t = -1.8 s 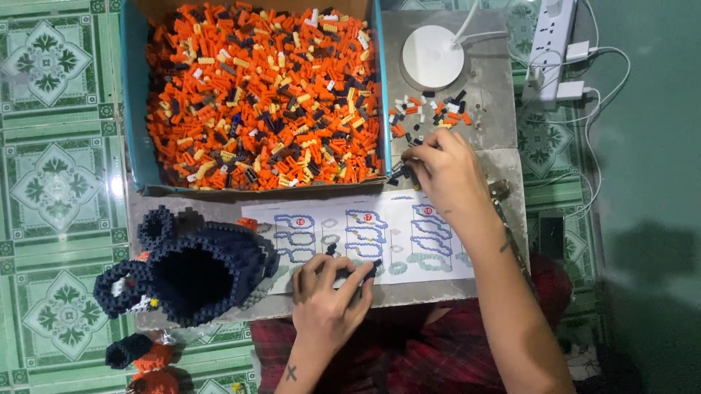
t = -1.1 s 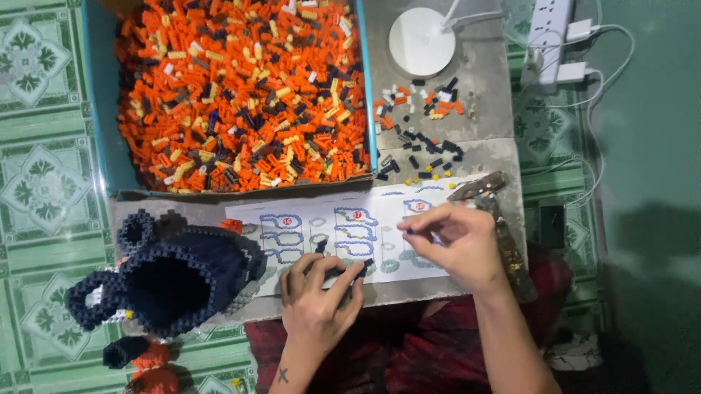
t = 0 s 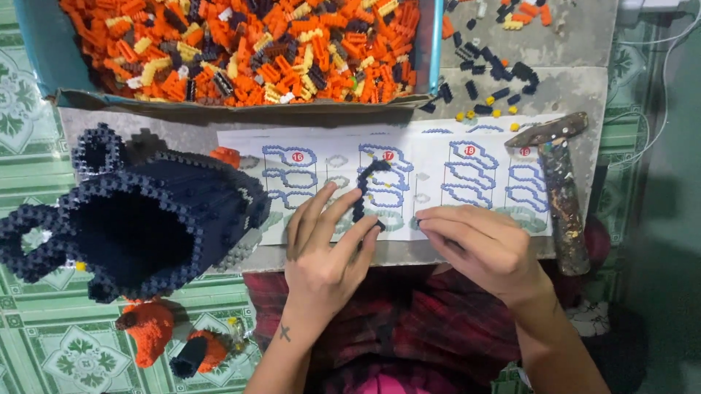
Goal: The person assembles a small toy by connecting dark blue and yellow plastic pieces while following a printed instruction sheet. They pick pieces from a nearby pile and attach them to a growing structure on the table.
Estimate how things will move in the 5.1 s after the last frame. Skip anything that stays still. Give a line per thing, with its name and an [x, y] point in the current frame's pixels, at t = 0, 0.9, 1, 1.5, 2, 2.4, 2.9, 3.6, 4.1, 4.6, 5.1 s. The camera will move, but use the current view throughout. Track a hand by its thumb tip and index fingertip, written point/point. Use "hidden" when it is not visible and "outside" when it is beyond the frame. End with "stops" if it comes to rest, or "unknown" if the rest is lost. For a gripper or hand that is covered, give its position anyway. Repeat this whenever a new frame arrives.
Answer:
curved dark blue brick assembly: [360, 195] [358, 198] [358, 198] [356, 198] [351, 232] [353, 231] [359, 232] [363, 231] [370, 232] [357, 201] [365, 196]
small dark blue brick: [419, 222] [413, 226] [412, 226] [411, 224] [414, 223] [421, 216] [423, 212] [432, 198] [457, 171] [450, 184] [435, 215]
left hand: [376, 221]/[374, 218] [376, 224]/[370, 217] [376, 223]/[369, 218] [378, 224]/[369, 218] [391, 228]/[367, 226] [378, 235]/[372, 226] [388, 242]/[376, 223] [382, 241]/[373, 228] [387, 244]/[382, 229] [370, 240]/[377, 222] [383, 231]/[373, 216]
right hand: [427, 222]/[421, 225] [419, 224]/[417, 230] [418, 223]/[417, 230] [419, 221]/[414, 227] [421, 221]/[420, 228] [427, 216]/[423, 221] [428, 222]/[428, 214] [429, 201]/[427, 189] [416, 227]/[408, 220] [455, 188]/[459, 168] [440, 220]/[437, 209]

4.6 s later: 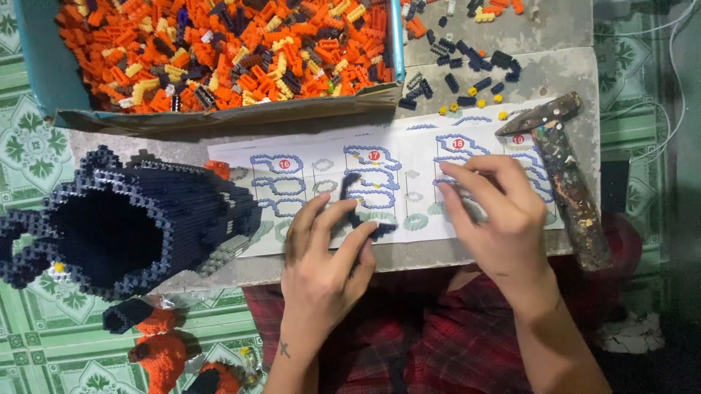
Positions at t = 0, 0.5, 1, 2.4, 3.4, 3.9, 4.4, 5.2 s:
curved dark blue brick assembly: [348, 206] [355, 199] [357, 197] [358, 201] [357, 201] [356, 199] [347, 196] [342, 226]
small dark blue brick: [438, 182] [423, 211] [420, 213] [376, 227] [377, 229] [370, 228] hidden hidden
left hand: [365, 244]/[369, 224] [376, 233]/[364, 219] [368, 233]/[366, 218] [369, 233]/[363, 218] [369, 231]/[365, 218] [368, 229]/[364, 214] [368, 231]/[360, 218] [383, 233]/[373, 217]
right hand: [446, 187]/[445, 165] [431, 218]/[425, 206] [424, 222]/[424, 212] [394, 240]/[391, 230] [395, 236]/[389, 229] [390, 239]/[384, 230] [408, 236]/[389, 218] [475, 82]/[477, 78]

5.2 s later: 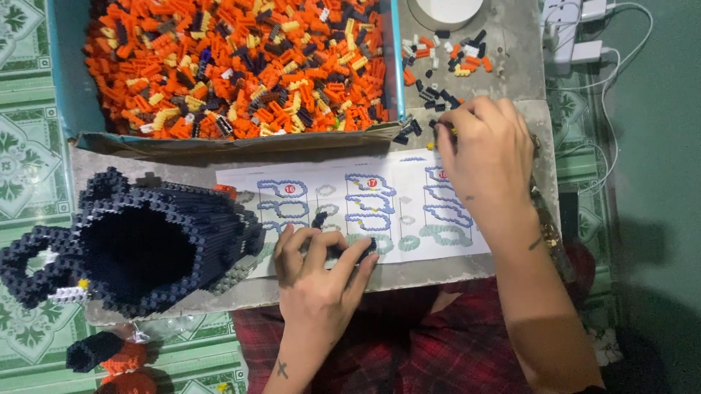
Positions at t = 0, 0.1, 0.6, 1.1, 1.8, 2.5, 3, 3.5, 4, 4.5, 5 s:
small dark blue brick: [433, 123] [435, 123] [427, 204] [422, 214] [392, 239] [386, 237] [384, 234] hidden hidden hidden hidden
small dark blue brick: [401, 139] [401, 139] [401, 139] [401, 139] [401, 139] [401, 139] [401, 139] [401, 139] [401, 139] [411, 140] [406, 154]
right hand: [446, 127]/[447, 124] [446, 127]/[448, 122] [432, 224]/[432, 210] [425, 233]/[423, 221] [399, 256]/[395, 244] [395, 254]/[393, 243] [395, 253]/[391, 240] [392, 255]/[386, 244] [416, 251]/[389, 223] [421, 142]/[417, 133] [414, 157]/[412, 149]

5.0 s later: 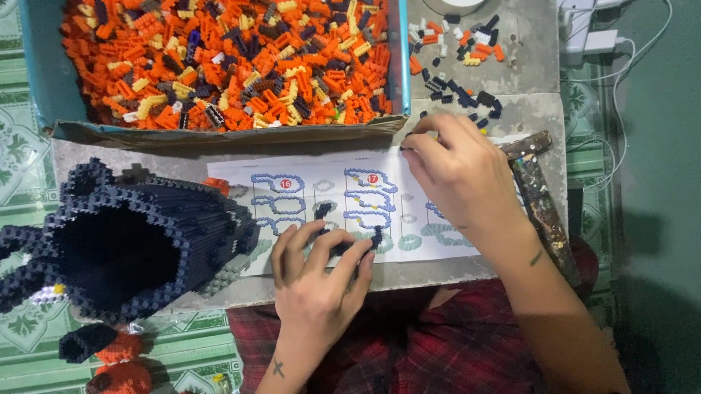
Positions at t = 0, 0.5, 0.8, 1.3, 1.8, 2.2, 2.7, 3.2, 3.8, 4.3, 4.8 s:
small dark blue brick: [404, 149] [422, 214] [421, 216] [386, 224] [384, 225] [384, 224] [382, 223] hidden hidden hidden hidden
small dark blue brick: hidden [413, 137] [413, 137] [413, 137] [413, 137] [413, 137] [413, 137] [413, 137] [413, 137] [429, 198] [435, 214]
right hand: [412, 152]/[410, 144] [439, 242]/[421, 217] [428, 237]/[421, 222] [394, 240]/[392, 229] [395, 243]/[388, 229] [395, 239]/[389, 229] [389, 247]/[385, 234] [387, 256]/[384, 251] [437, 183]/[418, 166] [425, 204]/[424, 193] [442, 234]/[443, 222]

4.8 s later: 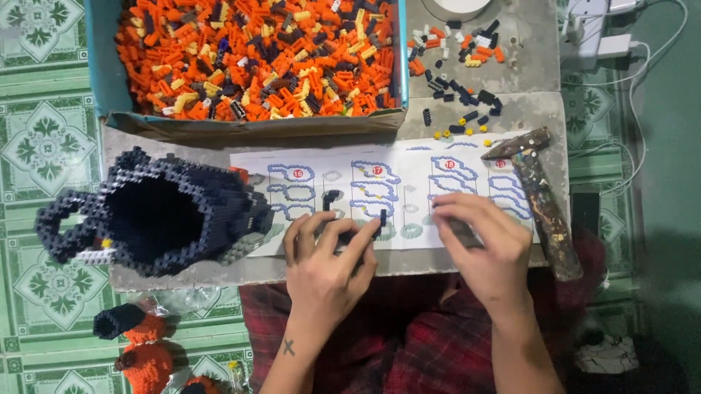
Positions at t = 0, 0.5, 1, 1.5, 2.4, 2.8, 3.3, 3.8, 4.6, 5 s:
curved dark blue brick assembly: [346, 236] [343, 241] [343, 245] [345, 241] [344, 244] [343, 244] [344, 246] [351, 247] [353, 250] [359, 252]
small dark blue brick: [434, 205] [414, 210] [415, 214] [386, 219] [386, 220] [384, 216] hidden hidden hidden hidden
left hand: [364, 245]/[373, 218] [365, 243]/[373, 218] [372, 244]/[369, 226] [372, 241]/[371, 224] [370, 242]/[370, 227] [370, 241]/[370, 227] [372, 243]/[367, 227] [369, 249]/[367, 224] [357, 254]/[359, 219] [368, 248]/[359, 210]
right hand: [438, 221]/[438, 209] [424, 226]/[414, 211] [417, 231]/[416, 215] [392, 232]/[388, 220] [391, 233]/[387, 221] [387, 230]/[384, 218] [410, 243]/[396, 217] [401, 256]/[390, 236] [396, 251]/[385, 237] [392, 254]/[381, 234]

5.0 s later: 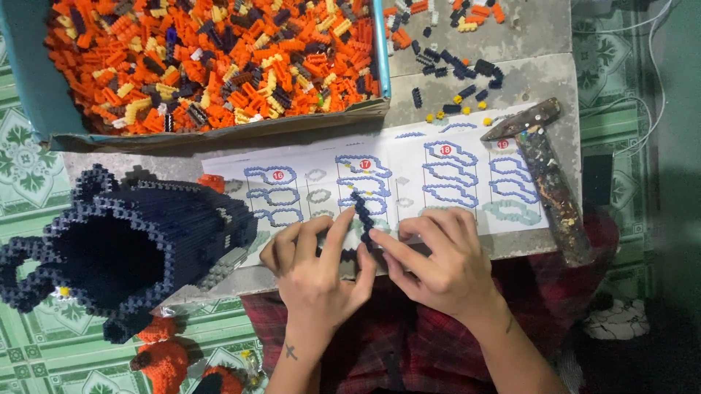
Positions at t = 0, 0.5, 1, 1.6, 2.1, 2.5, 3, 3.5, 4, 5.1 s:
curved dark blue brick assembly: [353, 253] [356, 247] [355, 249] [355, 256] [361, 256] [353, 255] [320, 221] [322, 209] [327, 205] [328, 206]
small dark blue brick: [417, 97] [417, 97] [417, 97] [417, 97] [417, 97] [417, 97] [399, 101] [406, 155] [402, 206] [372, 227]
left hand: [362, 247]/[349, 208] [359, 245]/[357, 197] [360, 246]/[354, 199] [349, 241]/[349, 214] [365, 249]/[362, 207] [371, 242]/[356, 214] [365, 256]/[369, 228] [361, 253]/[366, 226] [366, 234]/[359, 228] [363, 233]/[360, 229]
right hand: [390, 252]/[375, 233] [390, 250]/[373, 226] [390, 252]/[373, 228] [393, 247]/[377, 227] [398, 256]/[381, 232] [463, 101]/[458, 81] [419, 105]/[417, 98] [420, 168]/[416, 149] [412, 202]/[404, 210] [382, 221]/[373, 225]

